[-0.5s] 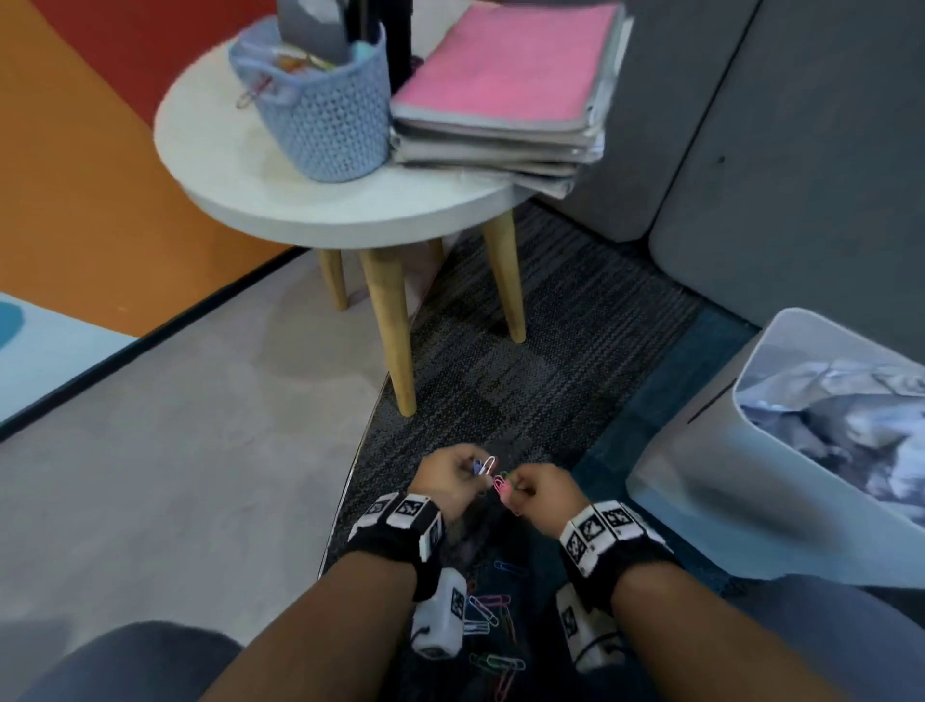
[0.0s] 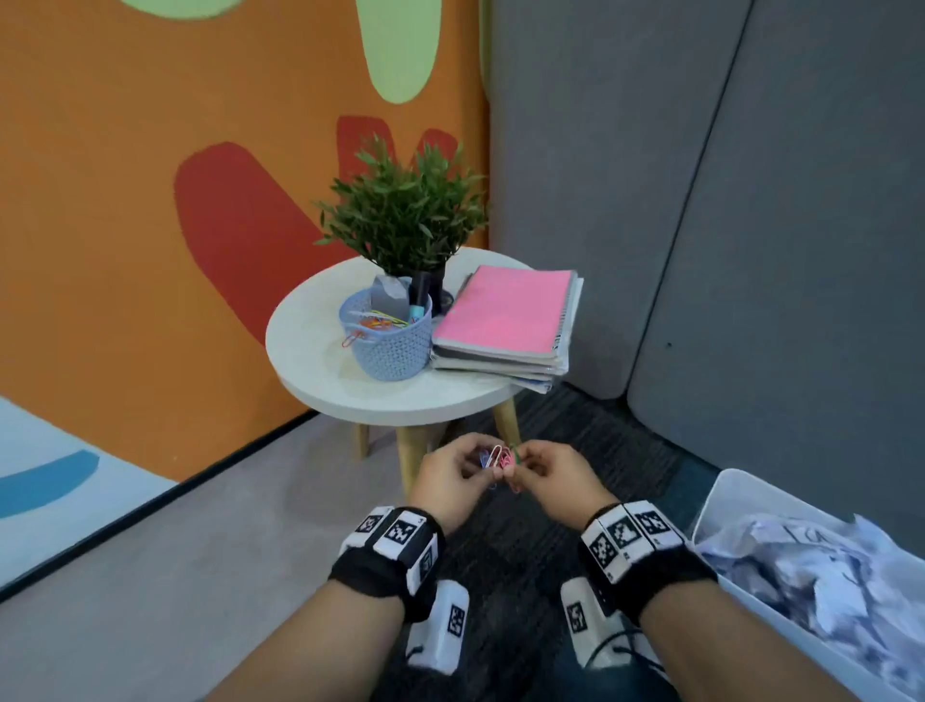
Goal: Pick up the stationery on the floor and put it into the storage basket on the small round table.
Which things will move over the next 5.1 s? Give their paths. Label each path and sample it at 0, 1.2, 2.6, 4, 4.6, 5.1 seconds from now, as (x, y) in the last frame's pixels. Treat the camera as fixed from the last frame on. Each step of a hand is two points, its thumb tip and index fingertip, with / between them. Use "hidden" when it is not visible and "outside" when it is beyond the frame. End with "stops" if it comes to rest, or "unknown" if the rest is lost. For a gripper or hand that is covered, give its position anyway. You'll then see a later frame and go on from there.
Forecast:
bunch of colored paper clips: (497, 462) (376, 292) (385, 320) stops
bunch of colored paper clips: outside outside outside outside outside (497, 649)
left hand: (506, 475)/(508, 453) (382, 301)/(379, 280) (493, 542)/(500, 535) outside outside (490, 662)/(482, 654)
right hand: (503, 473)/(504, 477) (387, 295)/(384, 288) (520, 539)/(517, 529) outside outside (506, 660)/(511, 659)

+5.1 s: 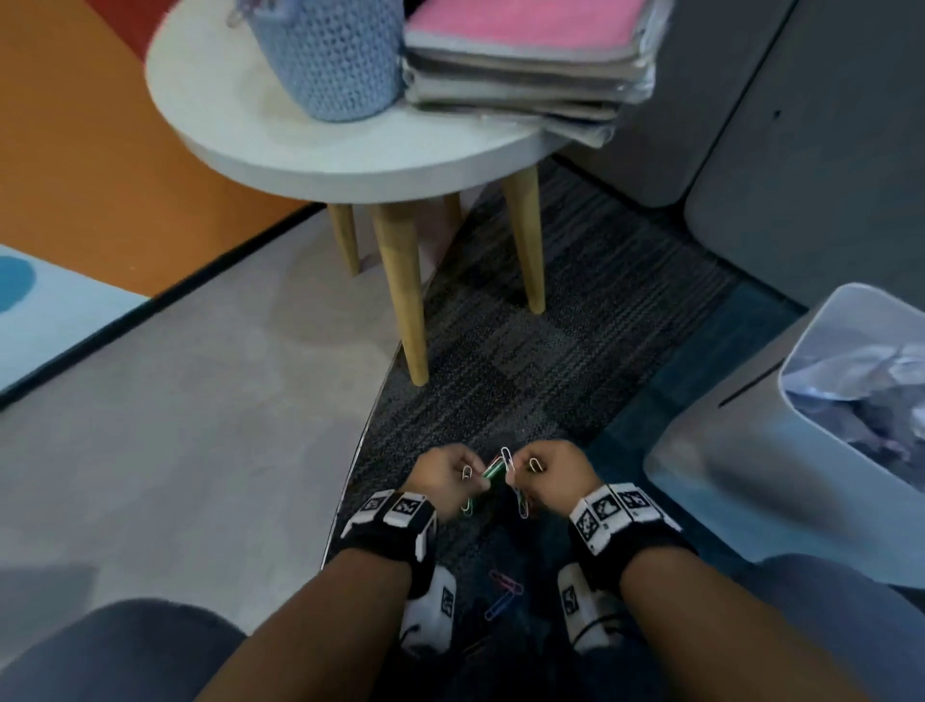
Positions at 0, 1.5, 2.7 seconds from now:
bunch of colored paper clips: (497, 470) outside outside
left hand: (489, 480)/(481, 473) outside outside
right hand: (507, 480)/(512, 480) outside outside

